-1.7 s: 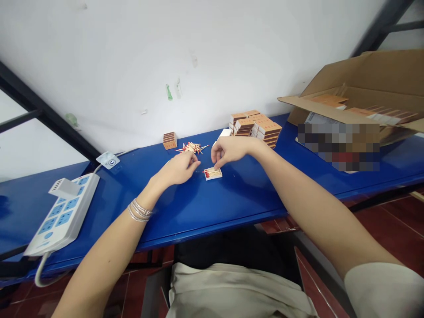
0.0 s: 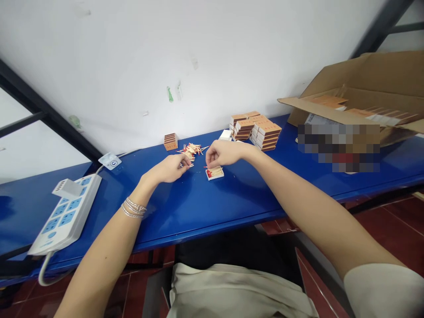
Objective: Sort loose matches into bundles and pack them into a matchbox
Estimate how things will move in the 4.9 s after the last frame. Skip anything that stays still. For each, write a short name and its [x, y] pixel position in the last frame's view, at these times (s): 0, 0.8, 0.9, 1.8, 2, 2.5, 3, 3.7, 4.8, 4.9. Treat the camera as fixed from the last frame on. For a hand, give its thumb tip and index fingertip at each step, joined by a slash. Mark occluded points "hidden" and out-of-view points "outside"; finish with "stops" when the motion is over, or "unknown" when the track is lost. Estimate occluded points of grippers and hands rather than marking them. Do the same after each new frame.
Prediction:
white matchbox tray filled with matches: [215, 173] [215, 173] [215, 173] [214, 174] [214, 173] [212, 173] [207, 173] stops
left hand: [190, 168]/[191, 167] [205, 167]/[205, 164] [204, 167]/[204, 163] [213, 166]/[210, 163] [203, 163]/[201, 160] [191, 164]/[192, 159] [187, 162]/[188, 159] [189, 163]/[190, 165] [184, 160]/[184, 157] [184, 159]/[184, 157]
right hand: [211, 170]/[210, 169] [218, 173]/[216, 168] [218, 175]/[215, 168] [218, 171]/[214, 168] [217, 173]/[212, 165] [219, 180]/[211, 169] [213, 181]/[206, 170] [210, 186]/[202, 173] [215, 147]/[214, 144] [213, 151]/[211, 148]

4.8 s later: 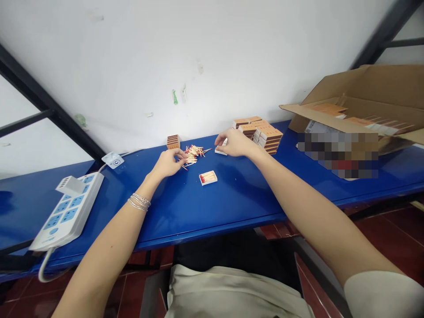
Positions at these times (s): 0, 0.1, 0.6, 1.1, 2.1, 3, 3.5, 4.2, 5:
white matchbox tray filled with matches: [208, 178] [208, 178] [208, 178] [208, 178] [207, 179] [203, 162] [199, 155] [197, 164] [194, 162]
orange matchbox sleeve: [173, 138] [173, 138] [173, 138] [173, 138] [173, 138] [173, 149] [179, 165] [183, 167] [184, 166]
left hand: [186, 161]/[186, 158] [186, 160]/[186, 158] [188, 165]/[189, 163] [205, 175]/[206, 169] [203, 172]/[200, 172] [182, 155]/[176, 148] [186, 153]/[185, 161] [188, 158]/[186, 161] [187, 153]/[186, 163]
right hand: [217, 149]/[216, 147] [215, 153]/[213, 150] [209, 162]/[207, 159] [211, 155]/[210, 153] [214, 190]/[207, 176] [205, 172]/[202, 160] [200, 163]/[198, 151] [199, 172]/[195, 161] [189, 155]/[194, 157]

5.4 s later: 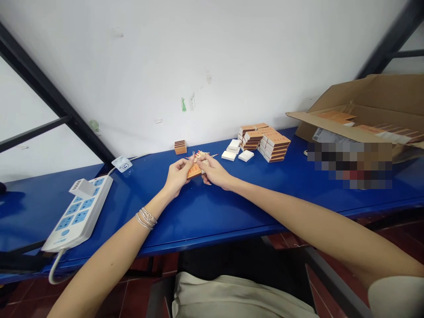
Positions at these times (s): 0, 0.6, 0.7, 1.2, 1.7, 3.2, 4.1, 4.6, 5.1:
orange matchbox sleeve: [194, 170] [192, 171] [194, 167] [211, 166] [280, 163] stops
left hand: [195, 156]/[192, 168] [192, 153]/[195, 163] [193, 154]/[192, 163] [198, 159]/[198, 163] [201, 168]/[197, 164] [195, 176]/[195, 175] [193, 166]/[193, 169] [198, 172]/[195, 167] [195, 172]/[196, 166]
right hand: [197, 161]/[199, 163] [188, 163]/[186, 151] [189, 174]/[186, 153] [209, 172]/[205, 162] [282, 165]/[281, 160] [204, 177]/[202, 172] [209, 171]/[204, 171] [201, 182]/[200, 179] [202, 167]/[202, 169]

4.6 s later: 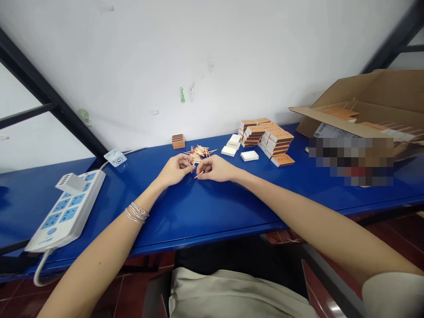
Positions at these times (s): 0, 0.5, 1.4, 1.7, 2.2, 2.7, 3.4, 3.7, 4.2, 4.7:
red-tipped wooden match: hidden [201, 182] [201, 182] [201, 182] [201, 182] [201, 182] [201, 182] [204, 182] [199, 177] [193, 178]
left hand: [196, 167]/[193, 162] [194, 168]/[194, 161] [188, 163]/[188, 163] [188, 164]/[189, 163] [189, 165]/[190, 163] [195, 167]/[196, 164] [194, 170]/[193, 170] [204, 184]/[198, 175] [196, 176]/[198, 178] [180, 171]/[180, 173]
right hand: [200, 178]/[199, 175] [201, 163]/[200, 164] [200, 162]/[199, 162] [199, 161]/[199, 161] [203, 160]/[202, 162] [206, 161]/[205, 163] [208, 172]/[207, 172] [212, 171]/[207, 169] [210, 159]/[203, 158] [200, 176]/[193, 177]

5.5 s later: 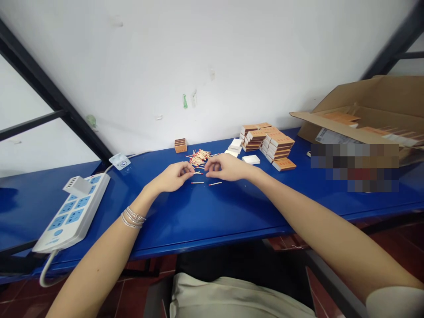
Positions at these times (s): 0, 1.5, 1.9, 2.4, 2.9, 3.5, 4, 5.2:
red-tipped wooden match: hidden hidden [187, 193] [178, 192] stops
red-tipped wooden match: [197, 173] [196, 173] [196, 173] [196, 173] [197, 175] [227, 170] [237, 176] [240, 182]
left hand: [194, 174]/[194, 175] [192, 189]/[191, 190] [194, 192]/[192, 190] [183, 192]/[180, 192] [177, 182]/[178, 183] [181, 175]/[179, 176] [181, 176]/[182, 177] [176, 190]/[180, 187]
right hand: [207, 177]/[206, 174] [216, 185]/[214, 186] [221, 187]/[218, 188] [220, 185]/[219, 185] [199, 172]/[199, 174] [229, 170]/[224, 167] [243, 176]/[239, 176] [238, 181]/[232, 176]

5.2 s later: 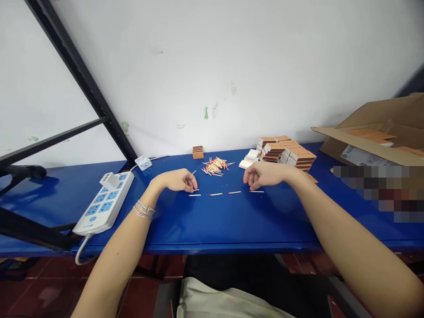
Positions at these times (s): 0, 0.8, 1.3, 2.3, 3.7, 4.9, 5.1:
red-tipped wooden match: [196, 190] [193, 199] stops
left hand: [193, 193]/[196, 190] [195, 195]/[198, 193] [194, 175]/[191, 175] [208, 194]/[203, 190] [199, 186]/[195, 185] [203, 172]/[203, 171] [201, 172]/[199, 173]
right hand: [254, 190]/[248, 185] [250, 191]/[243, 185] [245, 189]/[241, 183] [222, 178]/[221, 178] [224, 171]/[222, 174] [242, 177]/[240, 176] [242, 177]/[240, 175]

